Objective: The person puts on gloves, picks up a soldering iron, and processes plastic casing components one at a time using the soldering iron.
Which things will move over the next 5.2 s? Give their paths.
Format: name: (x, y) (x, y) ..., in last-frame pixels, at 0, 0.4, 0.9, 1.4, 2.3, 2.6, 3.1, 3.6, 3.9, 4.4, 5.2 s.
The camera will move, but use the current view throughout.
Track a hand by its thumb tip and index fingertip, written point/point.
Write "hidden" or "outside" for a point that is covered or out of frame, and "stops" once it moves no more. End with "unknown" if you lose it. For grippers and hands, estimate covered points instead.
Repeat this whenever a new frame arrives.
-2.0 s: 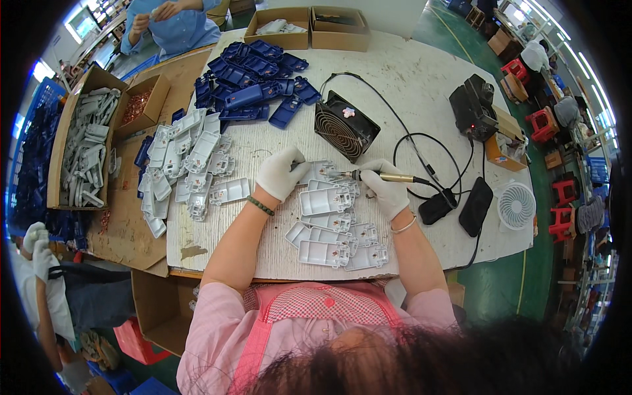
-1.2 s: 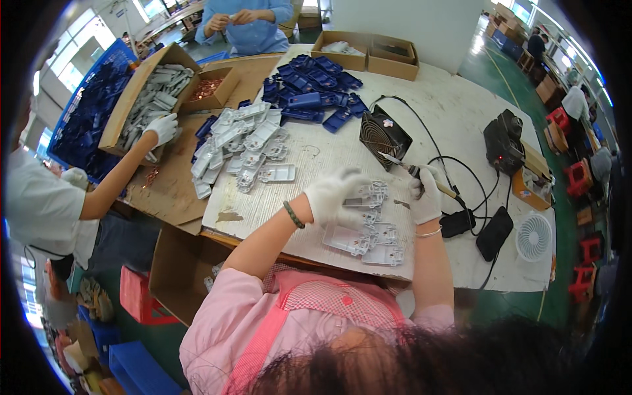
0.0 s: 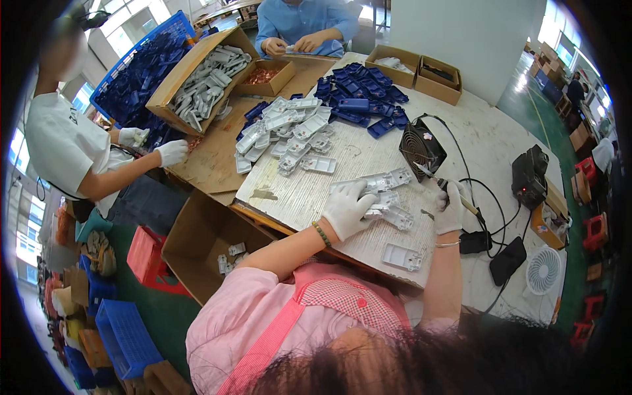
bunch of white plastic casings: (357, 201) (338, 198) (313, 194) (296, 193) (234, 253) (234, 253) (234, 253) (234, 253) hidden hidden hidden
bunch of white plastic casings: (390, 197) (390, 197) (390, 197) (390, 197) (390, 197) (390, 197) (388, 191) (315, 209) (242, 264) hidden hidden
left hand: (371, 218)/(374, 199) (349, 216)/(354, 196) (323, 205)/(323, 188) (309, 202)/(306, 187) (251, 217)/(244, 208) (376, 237)/(388, 200) (392, 218)/(392, 196) (319, 230)/(315, 210) (250, 233)/(240, 224) (382, 279)/(400, 261) (249, 183)/(235, 163)

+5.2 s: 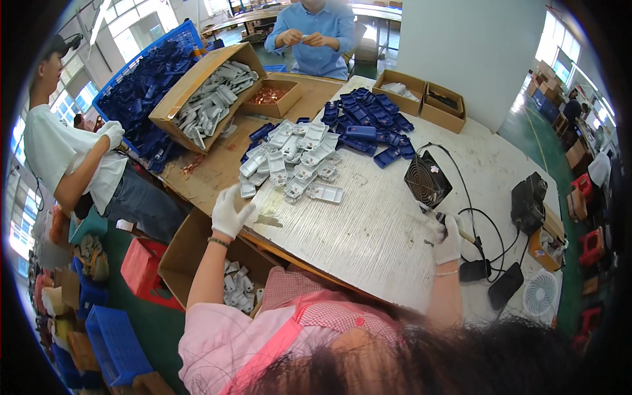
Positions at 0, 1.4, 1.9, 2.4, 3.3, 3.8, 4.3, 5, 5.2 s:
soldering iron: (452, 226) (451, 227) (450, 226) (447, 228) (436, 230) (434, 231) (433, 232) (443, 230) (445, 229)
white plastic casing: (325, 194) (325, 194) (388, 194) (397, 202) (394, 205) hidden hidden (404, 199) (404, 199)
white plastic casing: hidden hidden (356, 158) (356, 158) (356, 158) (356, 158) (356, 158) (358, 163) (378, 178)
left hand: (252, 207)/(238, 186) (315, 174)/(309, 163) (382, 204)/(384, 196) (400, 218)/(399, 202) (386, 205)/(387, 205) unknown
right hand: (449, 217)/(448, 219) (448, 219)/(446, 221) (447, 219)/(444, 220) (444, 220)/(441, 222) (428, 226)/(426, 224) (425, 226)/(424, 224) (425, 227)/(424, 225) (438, 223)/(435, 224) (441, 222)/(438, 223)

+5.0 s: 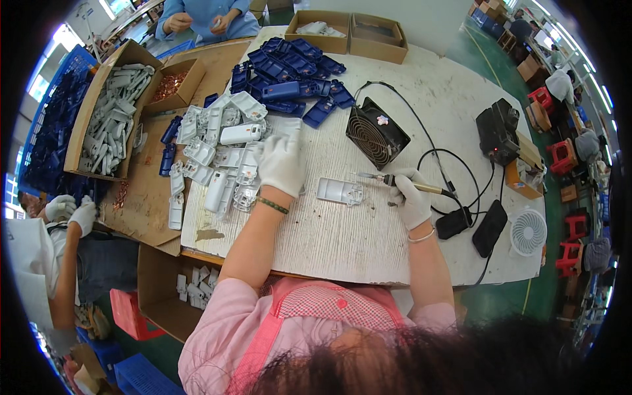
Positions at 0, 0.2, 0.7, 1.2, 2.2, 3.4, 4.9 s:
white plastic casing: (286, 131) (314, 144) (331, 164) (340, 171) (345, 175) (345, 184) (347, 177)
white plastic casing: hidden (288, 152) (288, 152) (288, 152) (288, 152) (291, 147) (304, 152)
left hand: (300, 153)/(297, 130) (326, 168)/(333, 150) (326, 174)/(326, 164) (332, 183)/(331, 176) (334, 185)/(333, 182) (281, 151)/(293, 140) (332, 191)/(327, 183)

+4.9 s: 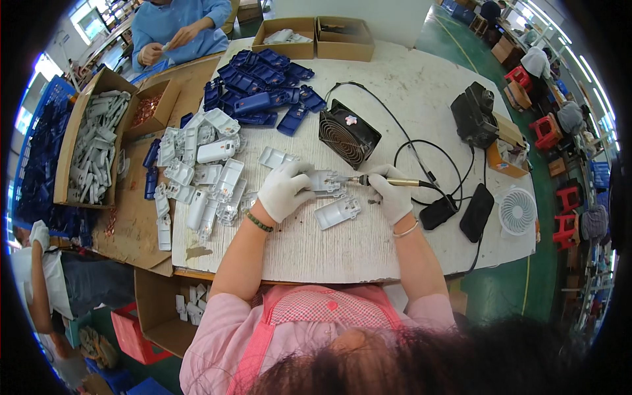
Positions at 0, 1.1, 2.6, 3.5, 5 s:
white plastic casing: (323, 181) (331, 194) (334, 208) stops
white plastic casing: (278, 160) (278, 160) (322, 179) (332, 192) (331, 195)
white plastic casing: (250, 201) (250, 201) (250, 201) (250, 201) (291, 193)
left hand: (311, 196)/(306, 188) (317, 203)/(316, 195) (307, 191)/(306, 187) (316, 200)/(319, 196) (283, 177)/(298, 162)

